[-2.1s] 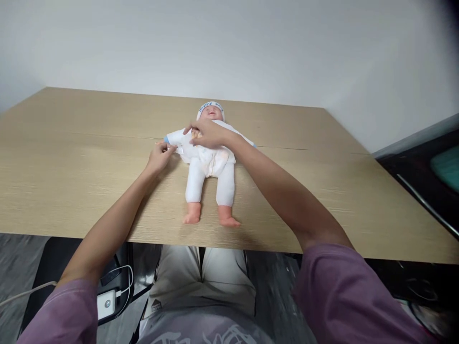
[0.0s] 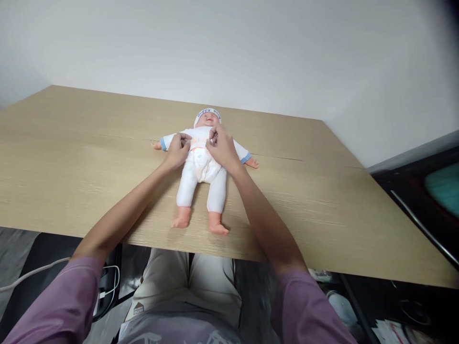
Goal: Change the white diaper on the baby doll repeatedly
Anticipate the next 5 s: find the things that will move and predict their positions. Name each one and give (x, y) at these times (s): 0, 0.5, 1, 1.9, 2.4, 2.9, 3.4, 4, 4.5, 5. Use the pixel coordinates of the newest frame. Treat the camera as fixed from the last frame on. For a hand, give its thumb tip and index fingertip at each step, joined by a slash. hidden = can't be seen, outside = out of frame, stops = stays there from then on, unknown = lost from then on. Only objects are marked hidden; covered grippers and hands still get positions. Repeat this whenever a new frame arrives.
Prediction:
left hand: (191, 140)/(189, 139) (202, 186)/(196, 188) (201, 179)/(192, 182) (199, 178)/(189, 175) (199, 177)/(188, 166) (200, 174)/(195, 174) unknown
right hand: (210, 142)/(211, 138) (210, 192)/(211, 193) (208, 183)/(210, 186) (208, 183)/(217, 177) (212, 176)/(226, 175) (212, 176)/(217, 179) (212, 174)/(217, 179) (210, 175)/(213, 180) (214, 173)/(218, 181) (229, 180)/(227, 176)

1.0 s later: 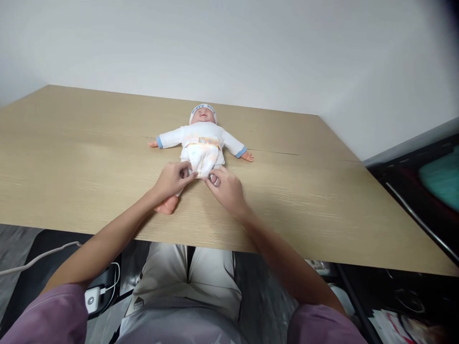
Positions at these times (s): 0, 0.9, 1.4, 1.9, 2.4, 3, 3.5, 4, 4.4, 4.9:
baby doll in white outfit: (202, 150) (202, 150) (202, 150) (202, 150) (202, 150) (202, 150) (202, 150) (202, 150) (204, 153) (224, 170)
white diaper with orange print: (202, 158) (202, 158) (202, 159) (202, 160) (202, 161) (203, 161) (202, 160) (204, 161) (204, 161) (235, 187)
left hand: (198, 174)/(189, 178) (196, 173)/(186, 171) (195, 172)/(185, 162) (197, 169)/(192, 170) unknown
right hand: (205, 178)/(207, 181) (205, 178)/(214, 173) (209, 171)/(222, 170) (208, 171)/(214, 174) (208, 169)/(214, 174) (206, 170)/(209, 175) (211, 168)/(215, 176) (225, 174)/(223, 171) (227, 145)/(236, 136) (233, 147)/(232, 141)

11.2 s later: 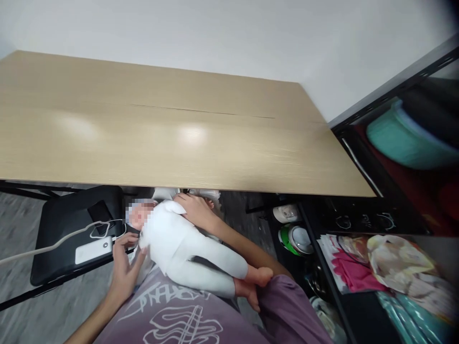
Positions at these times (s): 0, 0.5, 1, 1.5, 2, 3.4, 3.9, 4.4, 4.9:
baby doll in white outfit: (179, 246) (195, 247) (201, 182) (194, 152) (194, 127) (194, 120) (193, 113) stops
white diaper with orange print: (207, 199) (207, 199) (207, 199) (207, 199) (207, 199) (207, 199) (207, 199) (206, 213) (206, 242)
right hand: (179, 209)/(173, 206) (208, 207)/(195, 195) (226, 164)/(226, 158) (217, 141)/(221, 139) (213, 119)/(220, 114) (223, 123)/(228, 107) unknown

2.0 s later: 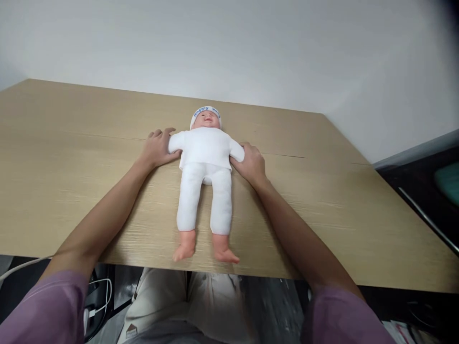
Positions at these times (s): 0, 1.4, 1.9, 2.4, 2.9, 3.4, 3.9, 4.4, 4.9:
white diaper with orange print: (224, 298) (224, 298) (224, 298) (222, 304) outside outside (200, 328) (197, 299) (199, 295)
left hand: (181, 153)/(174, 132) (167, 151)/(159, 133) unknown
right hand: (229, 156)/(237, 149) (240, 161)/(247, 142) unknown

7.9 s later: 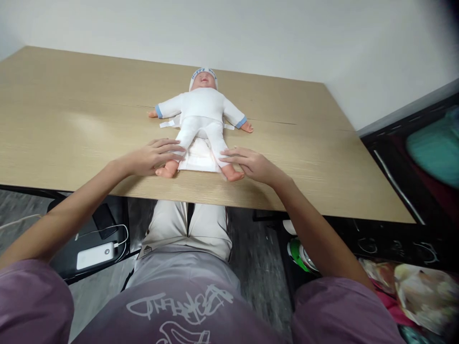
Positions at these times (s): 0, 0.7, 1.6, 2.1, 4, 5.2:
white diaper with orange print: (201, 151) (200, 147) (202, 118) (201, 123) (197, 131) (199, 130)
left hand: (170, 170)/(186, 161) (184, 158)/(186, 155) (195, 98)/(193, 108) (195, 98)/(195, 114) (220, 131)/(221, 118) (217, 119)/(220, 115)
right hand: (236, 163)/(220, 163) (221, 160)/(214, 156) (210, 100)/(215, 110) (213, 105)/(217, 116) unknown

